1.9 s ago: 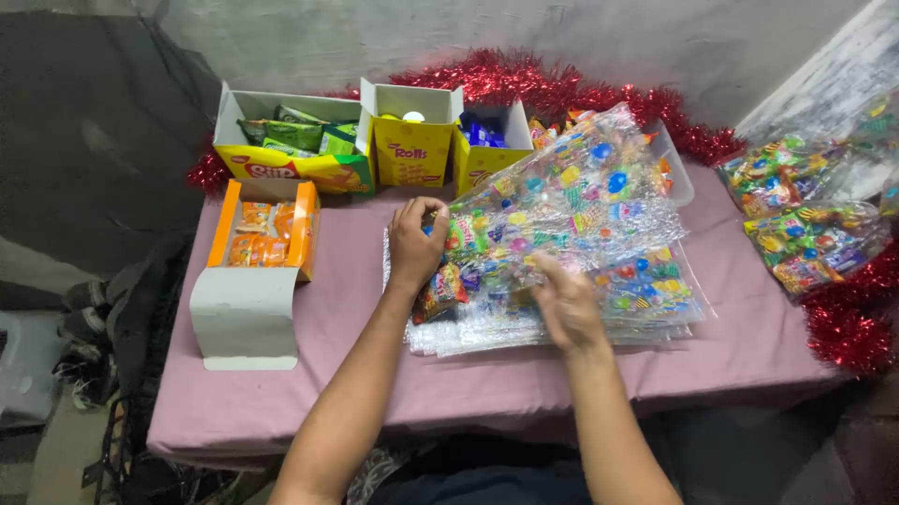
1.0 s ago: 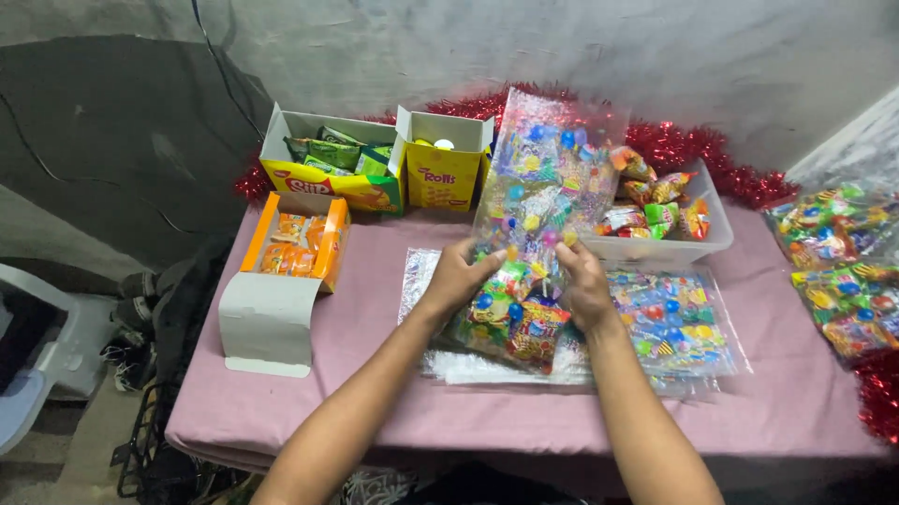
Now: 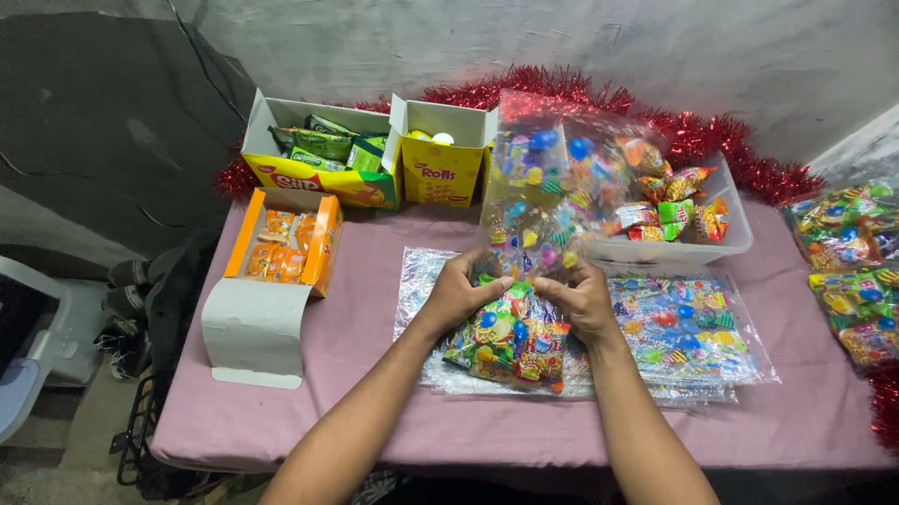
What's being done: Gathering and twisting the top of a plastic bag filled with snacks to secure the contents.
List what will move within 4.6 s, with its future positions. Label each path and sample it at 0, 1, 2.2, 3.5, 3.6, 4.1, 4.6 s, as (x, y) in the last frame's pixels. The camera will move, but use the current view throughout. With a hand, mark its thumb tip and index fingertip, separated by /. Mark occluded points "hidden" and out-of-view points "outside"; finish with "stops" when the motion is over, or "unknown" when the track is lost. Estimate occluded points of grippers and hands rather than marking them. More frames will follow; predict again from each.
balloon-print plastic bag filled with snacks: (534, 250) (536, 257) (522, 272) stops
left hand: (513, 283)/(506, 267) (514, 280)/(507, 268) (489, 262)/(480, 279) (478, 255)/(465, 281) (480, 256)/(465, 283) (482, 256)/(486, 263) (466, 240)/(449, 219)
right hand: (536, 281)/(543, 269) (532, 293)/(537, 284) (555, 267)/(551, 266) (556, 264)/(561, 265) stops

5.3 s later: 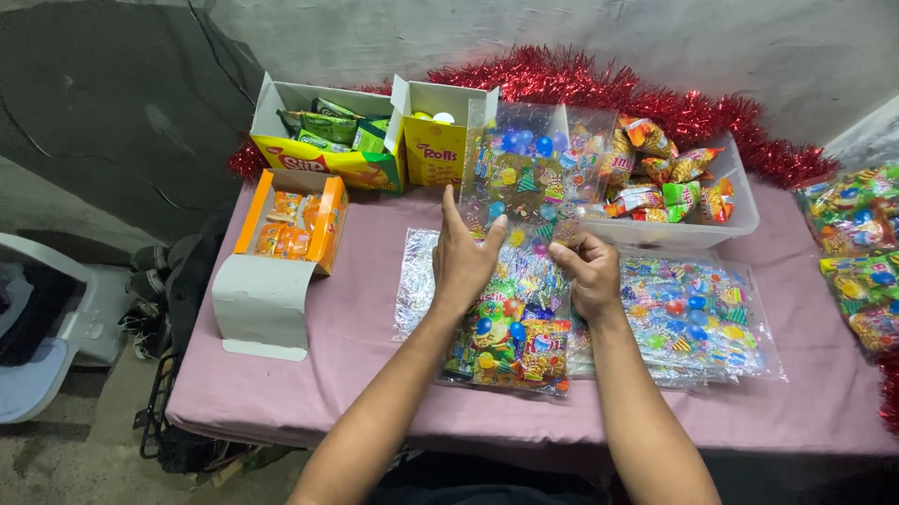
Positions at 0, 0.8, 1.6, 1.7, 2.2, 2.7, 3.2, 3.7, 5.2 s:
left hand: (502, 220)/(446, 188) (523, 247)/(491, 208) (521, 242)/(474, 199) (519, 244)/(475, 201) (529, 252)/(497, 203) (513, 239)/(486, 200) (519, 246)/(496, 204) (504, 227)/(479, 192) (518, 254)/(512, 254)
right hand: (552, 245)/(559, 247) (551, 248)/(560, 252) (547, 243)/(582, 195) (548, 237)/(607, 185) (608, 110)/(606, 122) (565, 227)/(582, 203) (536, 254)/(536, 245) (540, 255)/(543, 255) (532, 257)/(535, 260)

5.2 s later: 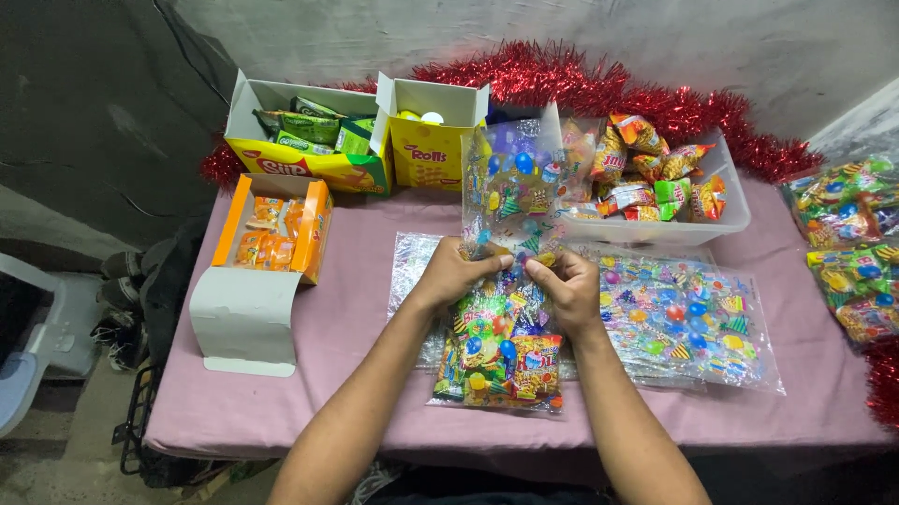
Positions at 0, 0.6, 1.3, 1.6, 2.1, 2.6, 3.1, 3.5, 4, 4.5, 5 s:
left hand: (513, 260)/(506, 259) (507, 267)/(502, 264) (507, 263)/(502, 262) (503, 266)/(501, 262) (497, 265)/(498, 264) (490, 262)/(489, 262) (490, 266)/(492, 264) (495, 256)/(494, 256) (492, 255)/(491, 258) (500, 259)/(491, 263) (502, 261)/(492, 264)
right hand: (527, 262)/(530, 264) (528, 263)/(530, 270) (544, 256)/(549, 259) (544, 253)/(548, 257) (531, 249)/(535, 253) (522, 256)/(528, 259) (532, 259)/(533, 260) (535, 249)/(538, 248) (527, 252)/(531, 252) (526, 254)/(536, 259) (527, 255)/(536, 262)

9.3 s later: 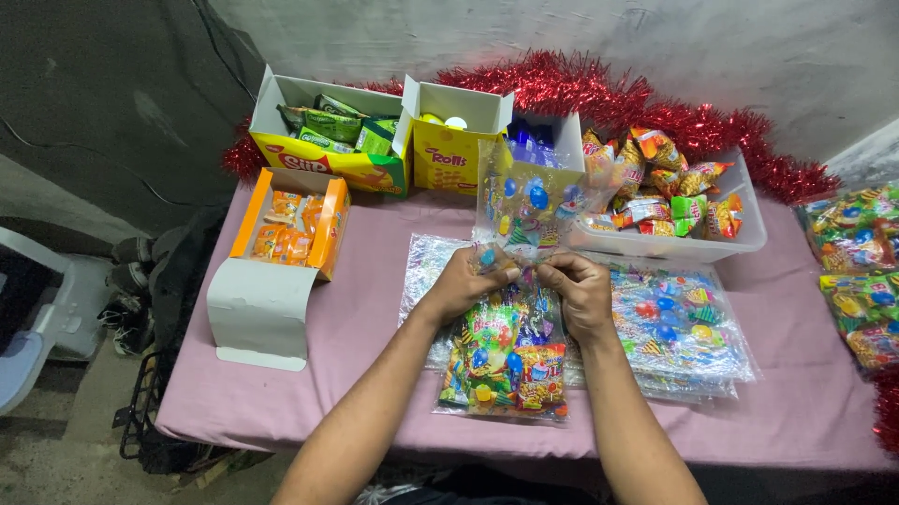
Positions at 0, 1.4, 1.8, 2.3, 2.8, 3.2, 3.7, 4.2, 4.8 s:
left hand: (519, 270)/(513, 273) (519, 275)/(513, 274) (522, 274)/(515, 268) (523, 274)/(515, 264) (521, 277)/(514, 253) (522, 278)/(515, 252) (524, 273)/(517, 255) (525, 275)/(521, 256) (526, 275)/(525, 256)

